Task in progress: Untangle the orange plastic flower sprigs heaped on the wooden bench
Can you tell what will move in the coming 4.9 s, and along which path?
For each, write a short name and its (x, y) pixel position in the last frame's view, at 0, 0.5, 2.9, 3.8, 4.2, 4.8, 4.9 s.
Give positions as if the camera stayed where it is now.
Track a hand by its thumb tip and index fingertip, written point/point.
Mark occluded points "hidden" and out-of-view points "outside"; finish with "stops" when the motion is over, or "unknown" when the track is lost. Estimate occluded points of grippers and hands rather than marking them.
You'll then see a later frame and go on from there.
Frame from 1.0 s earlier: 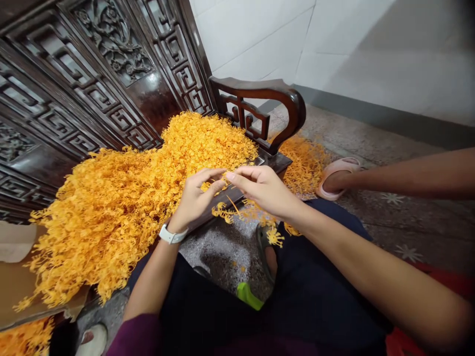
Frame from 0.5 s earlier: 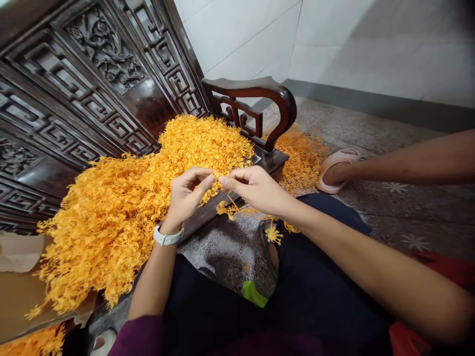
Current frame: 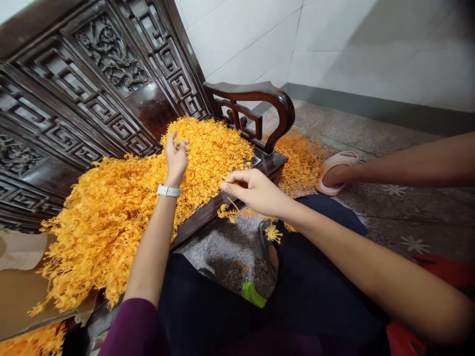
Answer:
orange plastic flower sprig: (249, 213) (235, 194) (242, 233) (207, 207) (196, 216) (179, 206) (181, 203)
left hand: (183, 141)/(182, 131) (227, 204)/(227, 198) (138, 132)/(137, 129) (200, 188)/(203, 193) (193, 187)/(198, 202) (153, 185)/(160, 194) (155, 185)/(164, 193)
right hand: (220, 185)/(230, 196) (226, 169)/(227, 144) (217, 227)/(224, 229) (200, 188)/(203, 183) (196, 193)/(202, 197) (167, 194)/(177, 200) (175, 180)/(176, 186)

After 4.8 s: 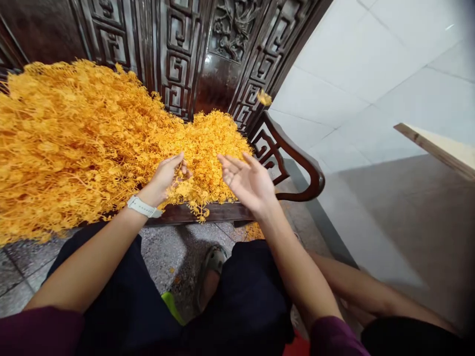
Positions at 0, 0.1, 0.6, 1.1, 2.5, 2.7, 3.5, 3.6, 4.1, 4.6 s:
orange plastic flower sprig: (194, 193) (198, 191) (197, 198) (199, 200) (194, 206) (189, 208) (180, 208) (173, 203) (175, 210) (195, 212)
left hand: (186, 152)/(185, 166) (189, 155)/(189, 168) (196, 158)/(200, 174) (203, 161)/(201, 180) (221, 182)/(206, 189) (221, 189)/(204, 190) (201, 169)/(199, 181) (195, 164)/(196, 173) (201, 169)/(198, 177) (223, 194)/(211, 205)
right hand: (220, 183)/(212, 192) (223, 171)/(212, 175) (210, 184)/(211, 180) (206, 194)/(206, 198) (226, 177)/(231, 172) (235, 177)/(240, 172) (250, 176)/(254, 176) (237, 194)/(239, 192) (242, 165)/(237, 172) (238, 175)/(239, 182)

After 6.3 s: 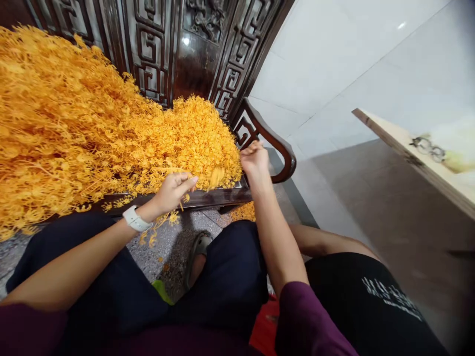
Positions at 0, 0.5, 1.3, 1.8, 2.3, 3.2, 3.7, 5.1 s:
orange plastic flower sprig: (166, 215) (159, 201) hidden hidden (172, 183) (143, 193) (143, 188) (145, 178)
left hand: (197, 177)/(191, 189) (183, 167)/(180, 175) unknown
right hand: (254, 135)/(250, 145) (228, 152)/(219, 163) unknown

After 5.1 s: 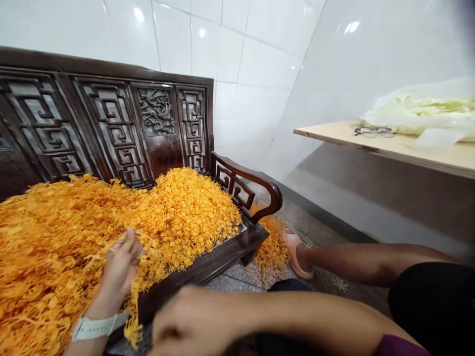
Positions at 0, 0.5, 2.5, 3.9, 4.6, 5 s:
orange plastic flower sprig: (136, 282) (163, 292) (143, 252) (152, 248) (134, 347) (151, 310)
left hand: (143, 229)/(132, 245) (170, 240)/(171, 251) (136, 223)/(143, 236) (143, 232)/(152, 237) (145, 273)/(150, 268) (142, 231)/(148, 236)

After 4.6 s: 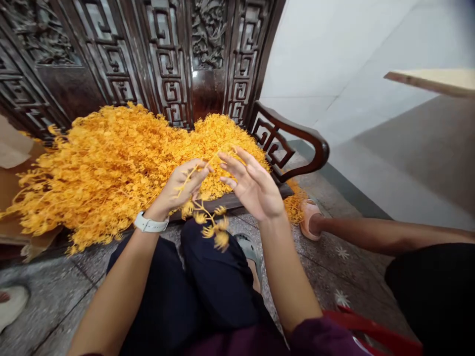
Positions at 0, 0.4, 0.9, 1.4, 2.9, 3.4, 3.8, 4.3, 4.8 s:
orange plastic flower sprig: (202, 208) (205, 200) (178, 183) (176, 195) (179, 189) (189, 193) (205, 195) (204, 196) (172, 168)
left hand: (211, 169)/(210, 170) (200, 148)/(203, 154) (162, 143)/(172, 147) (161, 147)/(166, 154) (163, 151)/(167, 154) (178, 155)/(177, 156) (191, 156)/(189, 157) (188, 152)/(185, 154) (152, 148)/(146, 149)
right hand: (242, 166)/(234, 154) (214, 183)/(215, 194) (191, 250)/(191, 255) (227, 98)/(224, 106) (190, 191)/(195, 198) (206, 201)/(200, 214) (221, 208)/(218, 224) (217, 213)/(217, 229) (200, 256)/(207, 265)

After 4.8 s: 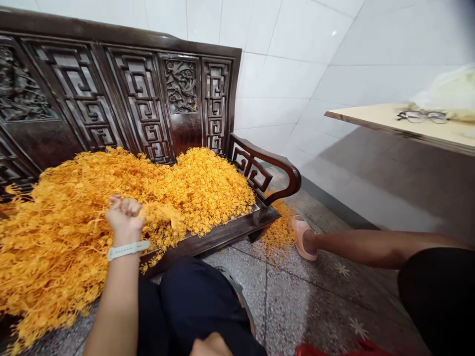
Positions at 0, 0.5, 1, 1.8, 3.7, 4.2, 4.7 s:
orange plastic flower sprig: (152, 215) (160, 231) (193, 231) (193, 216) (164, 247) (126, 233) (140, 232)
left hand: (129, 197)/(122, 200) (132, 200)/(134, 208) (169, 202)/(172, 204) (181, 193)/(184, 200) (146, 202)/(140, 206) (117, 203)/(111, 207) (129, 205)/(129, 209)
right hand: (185, 337)/(197, 343) (196, 147)/(194, 151) (194, 134)/(197, 132) (192, 107)/(195, 108) (163, 279)/(172, 285) (163, 307)/(177, 314) (201, 159)/(200, 174)

